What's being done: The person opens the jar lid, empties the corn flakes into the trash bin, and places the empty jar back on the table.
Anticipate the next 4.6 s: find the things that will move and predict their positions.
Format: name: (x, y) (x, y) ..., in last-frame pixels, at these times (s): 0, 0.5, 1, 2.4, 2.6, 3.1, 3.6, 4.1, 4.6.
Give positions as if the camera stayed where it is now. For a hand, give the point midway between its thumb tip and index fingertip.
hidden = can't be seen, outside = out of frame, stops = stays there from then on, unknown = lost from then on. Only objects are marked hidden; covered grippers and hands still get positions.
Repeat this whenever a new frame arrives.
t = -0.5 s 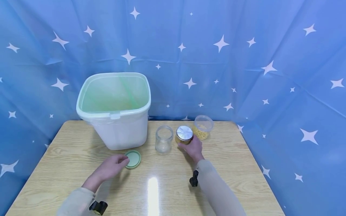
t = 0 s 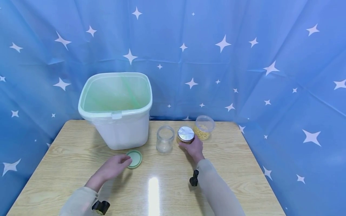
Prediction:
short clear jar of corn flakes: (185, 139) (187, 141) (187, 148) (176, 166) (174, 166) (173, 169) stops
silver metal jar lid: (186, 134) (187, 136) (186, 142) (170, 162) (167, 163) stops
left hand: (135, 159) (136, 159) (137, 159) (170, 161) (172, 162) stops
right hand: (190, 138) (189, 140) (189, 148) (174, 169) (172, 170) (170, 172) stops

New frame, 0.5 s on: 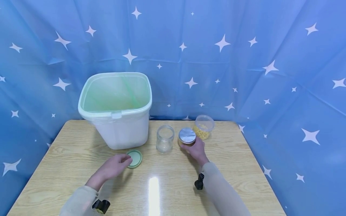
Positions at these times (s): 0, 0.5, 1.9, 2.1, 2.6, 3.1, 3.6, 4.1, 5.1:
short clear jar of corn flakes: (187, 140) (187, 147) (176, 165) (174, 166) (172, 168) stops
silver metal jar lid: (187, 136) (186, 142) (170, 161) (167, 162) (166, 163) stops
left hand: (135, 159) (137, 159) (170, 160) (172, 161) stops
right hand: (189, 140) (189, 147) (174, 168) (172, 170) (170, 171) stops

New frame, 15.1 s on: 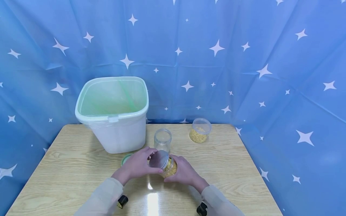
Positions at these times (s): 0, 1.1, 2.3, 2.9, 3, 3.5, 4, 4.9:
silver metal jar lid: (159, 160) (137, 160) (112, 163) (113, 163) (112, 164) (110, 163) (107, 166) (110, 167)
left hand: (164, 162) (145, 160) (119, 163) (118, 163) (118, 163) (114, 162) (111, 167) (111, 170)
right hand: (168, 170) (172, 169) stops

